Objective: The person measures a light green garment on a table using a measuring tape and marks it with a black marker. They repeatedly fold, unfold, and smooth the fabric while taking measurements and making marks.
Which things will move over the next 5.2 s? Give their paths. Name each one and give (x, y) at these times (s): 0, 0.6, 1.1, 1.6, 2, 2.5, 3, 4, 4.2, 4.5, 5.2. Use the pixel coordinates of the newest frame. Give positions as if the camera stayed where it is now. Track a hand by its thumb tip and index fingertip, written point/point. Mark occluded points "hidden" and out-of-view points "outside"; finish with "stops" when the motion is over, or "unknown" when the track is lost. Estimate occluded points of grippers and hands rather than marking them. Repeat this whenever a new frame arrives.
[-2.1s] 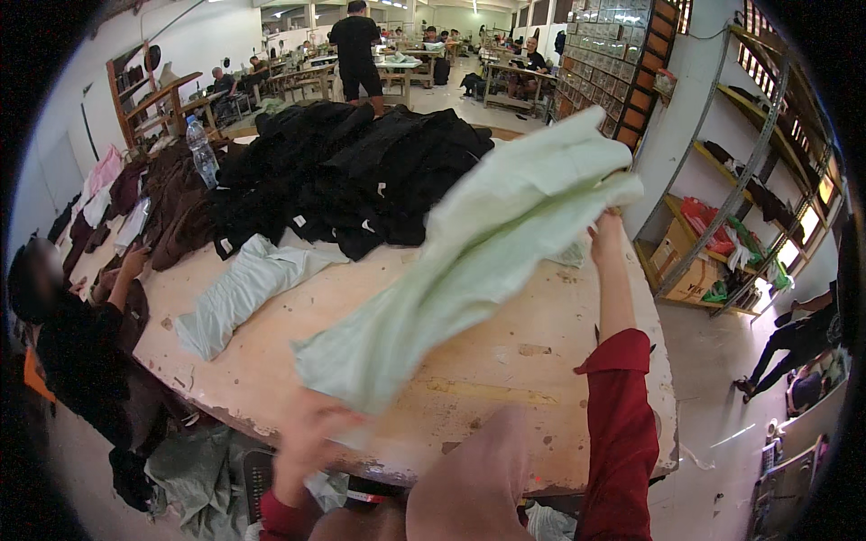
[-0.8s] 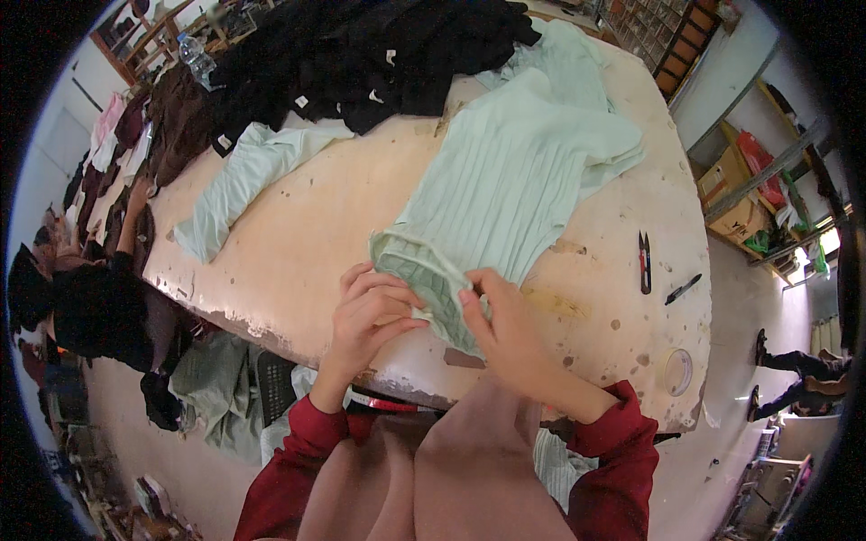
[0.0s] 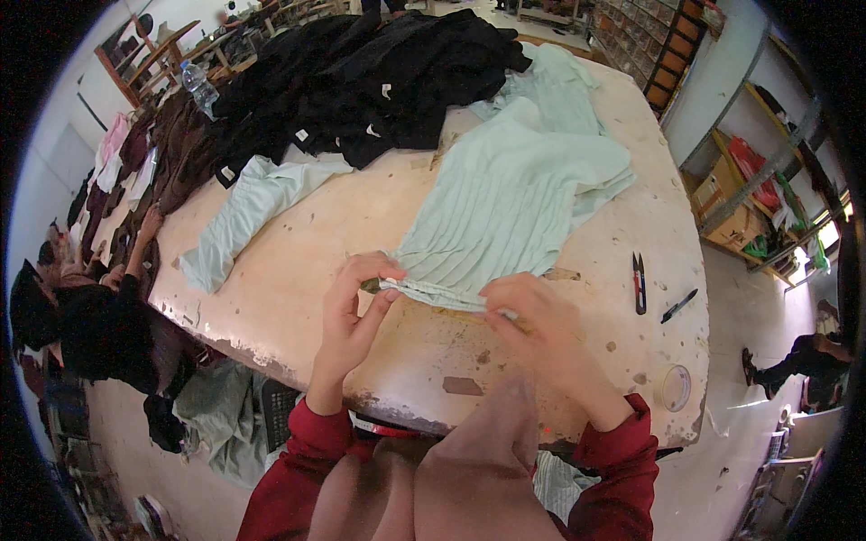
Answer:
light green pleated sleeveless top: (503, 200) (503, 213) (400, 259) (407, 284) (404, 286) (409, 287) (413, 286) (420, 261) (431, 299) (468, 331) (468, 318)
left hand: (393, 287)/(394, 270) (385, 314)/(384, 297) (306, 360)/(307, 340) (317, 361)/(317, 349) (310, 357)/(320, 337) (308, 363)/(313, 353) (306, 350)/(314, 344) (269, 316)/(277, 303) (216, 298)/(220, 284) (252, 245)/(265, 235) (405, 240)/(402, 217)
right hand: (488, 319)/(493, 308) (489, 323)/(483, 304) (440, 308)/(437, 294) (418, 340)/(417, 329) (430, 333)/(411, 324) (425, 346)/(414, 338) (428, 340)/(412, 336) (617, 341)/(611, 321) (744, 313)/(744, 301) (667, 199)/(672, 192) (577, 225)/(595, 234)

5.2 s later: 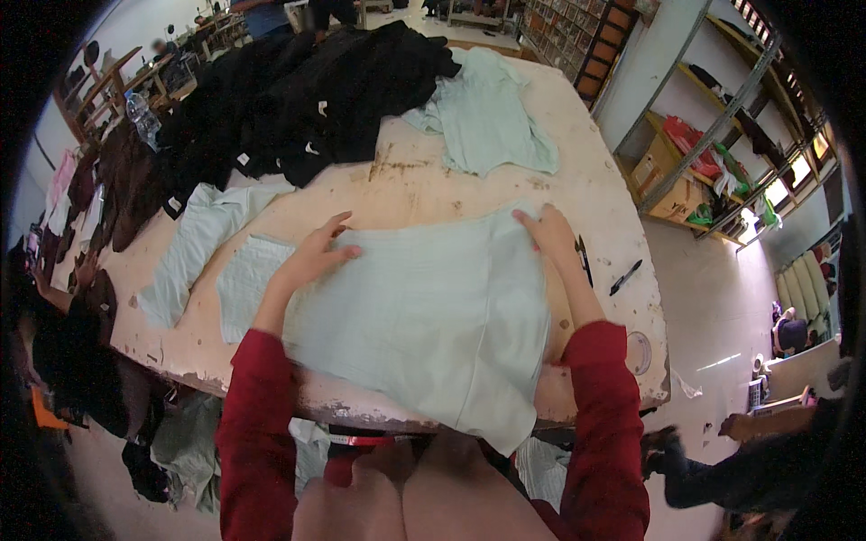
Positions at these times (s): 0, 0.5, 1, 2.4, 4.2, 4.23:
light green pleated sleeveless top: (426, 318) (450, 160) (390, 299) (379, 284) (566, 483) (566, 483)
left hand: (357, 249)/(352, 227) (323, 221)/(321, 195) (346, 357)/(358, 339) (463, 355)/(467, 314) (432, 252)/(442, 246) (433, 252)/(442, 246)
right hand: (521, 216)/(539, 223) (600, 210)/(606, 189) (444, 395)/(446, 341) (447, 270)/(454, 246) (655, 462)/(657, 447) (658, 462)/(661, 445)

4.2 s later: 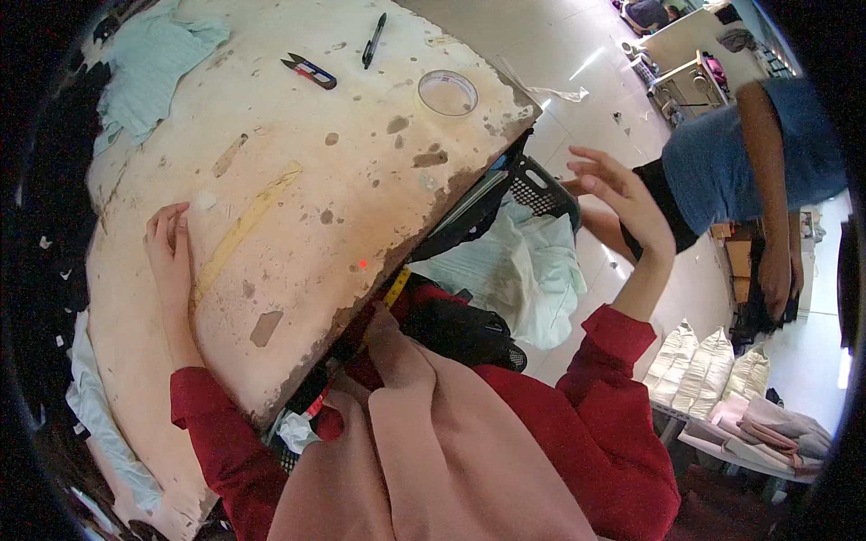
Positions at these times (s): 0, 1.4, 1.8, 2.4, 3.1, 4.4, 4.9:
light green pleated sleeveless top: (152, 68) (113, 103) (53, 313) (154, 253) (195, 249) (182, 233) (171, 220)
left hand: (178, 224)/(181, 209) (44, 194)/(48, 181) unknown
right hand: (577, 175)/(565, 155) (207, 139)/(211, 63) (104, 121)/(68, 130) (227, 38)/(236, 42) (313, 171)/(301, 128) (228, 215)/(236, 222) (218, 247)/(222, 224)

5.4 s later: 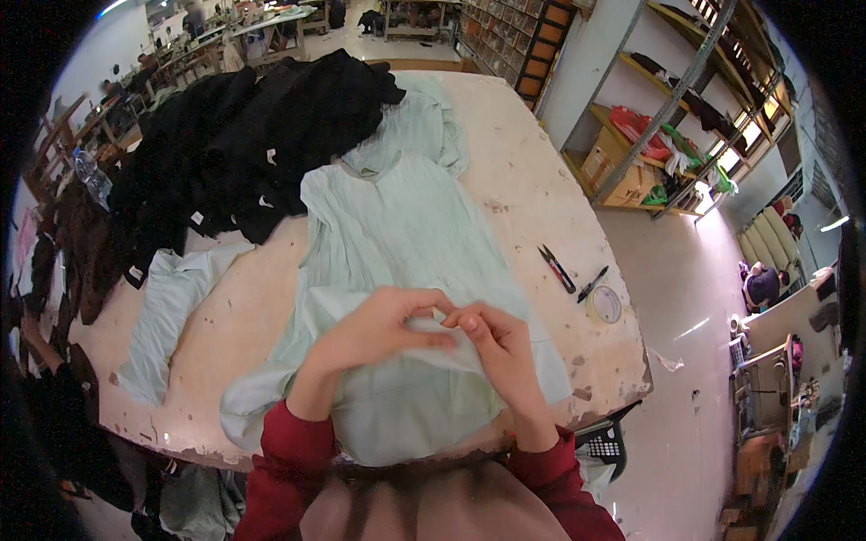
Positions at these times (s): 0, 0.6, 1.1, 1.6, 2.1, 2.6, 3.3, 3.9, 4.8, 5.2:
light green pleated sleeveless top: (399, 277) (402, 288) (399, 286) (381, 294) (387, 300) (386, 307) (384, 305) (384, 311) (387, 324) (391, 313)
left hand: (437, 317)/(438, 302) (381, 270)/(377, 251) (391, 275)/(392, 282) (477, 340)/(483, 317) (427, 274)/(426, 282) (362, 227)/(366, 226) (371, 232)/(373, 234) (478, 438)/(477, 390) (279, 439)/(270, 425) (270, 428)/(275, 430)
right hand: (450, 335)/(449, 326) (487, 337)/(484, 334) (502, 371)/(507, 365) (495, 347)/(488, 339) (473, 374)/(473, 366) (473, 388)/(474, 380) (502, 346)/(500, 345) (548, 340)/(538, 338) (428, 445)/(427, 433) (461, 404)/(464, 403)

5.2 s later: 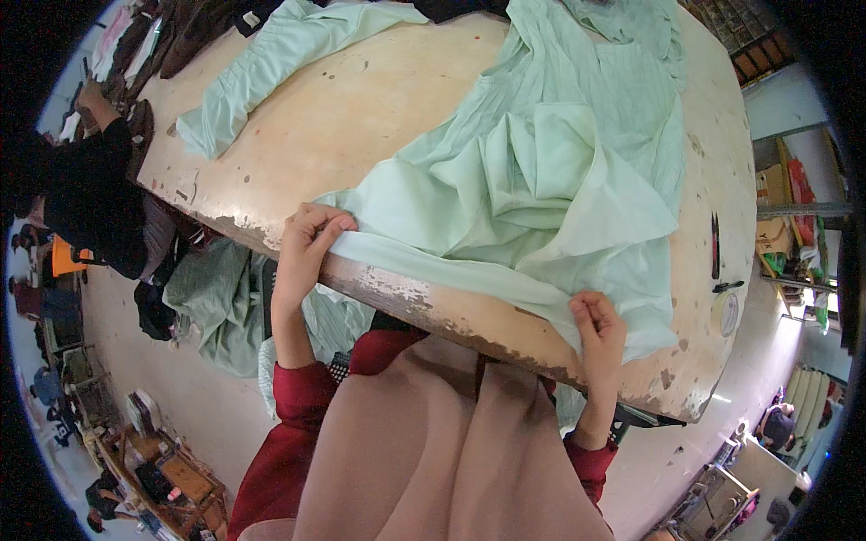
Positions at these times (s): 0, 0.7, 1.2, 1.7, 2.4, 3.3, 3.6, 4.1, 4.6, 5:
light green pleated sleeveless top: (541, 169) (552, 172) (529, 224) (531, 233) (554, 238) (525, 261) (528, 258) (529, 265) (531, 287) (544, 289)
left hand: (342, 222)/(346, 227) (262, 140)/(268, 136) (218, 201)/(223, 199) (375, 220)/(386, 179) (322, 144)/(317, 127) (314, 196)/(322, 171) (411, 163)/(416, 142) (353, 160)/(349, 154) (600, 171)/(593, 158) (663, 192)/(644, 192)
right hand: (572, 308)/(572, 308) (754, 327)/(753, 314) (725, 400)/(731, 386) (622, 365)/(645, 331) (683, 388)/(673, 381) (692, 358)/(678, 350) (672, 300)/(659, 292) (679, 333)/(679, 338) (683, 257)/(669, 261) (674, 220)/(645, 213)

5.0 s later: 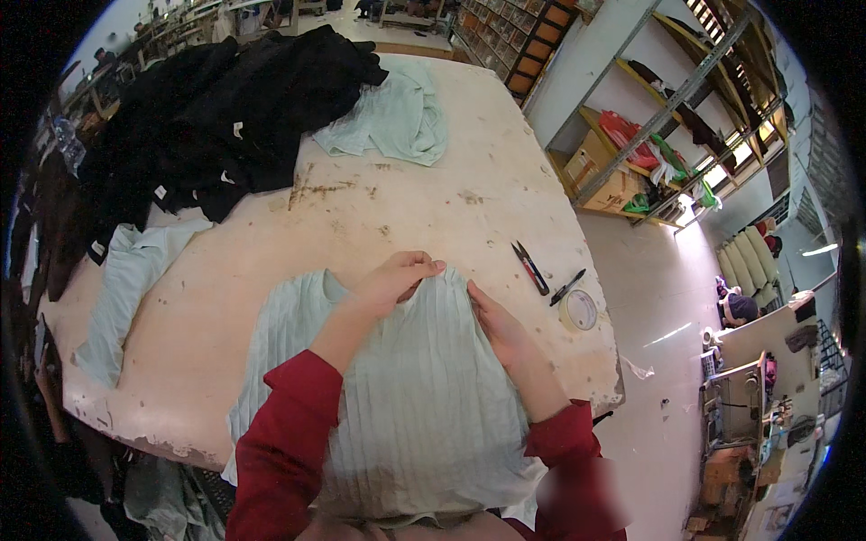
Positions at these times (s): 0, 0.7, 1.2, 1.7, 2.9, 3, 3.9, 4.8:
light green pleated sleeveless top: (399, 399) (421, 397) (416, 397) (418, 394) (430, 407) (432, 407) (376, 403) (380, 399)
left hand: (442, 267)/(428, 277) (432, 295)/(409, 288) (421, 302)/(399, 292) (421, 300)/(408, 286) (469, 268)/(461, 259) (467, 266)/(461, 254) (354, 308)/(349, 301) (358, 303)/(360, 299)
right hand: (469, 280)/(443, 291) (515, 290)/(516, 278) (519, 301)/(523, 283) (525, 294)/(526, 281) (547, 381)/(540, 380) (543, 383)/(543, 379) (373, 293)/(383, 293) (378, 301)/(378, 297)

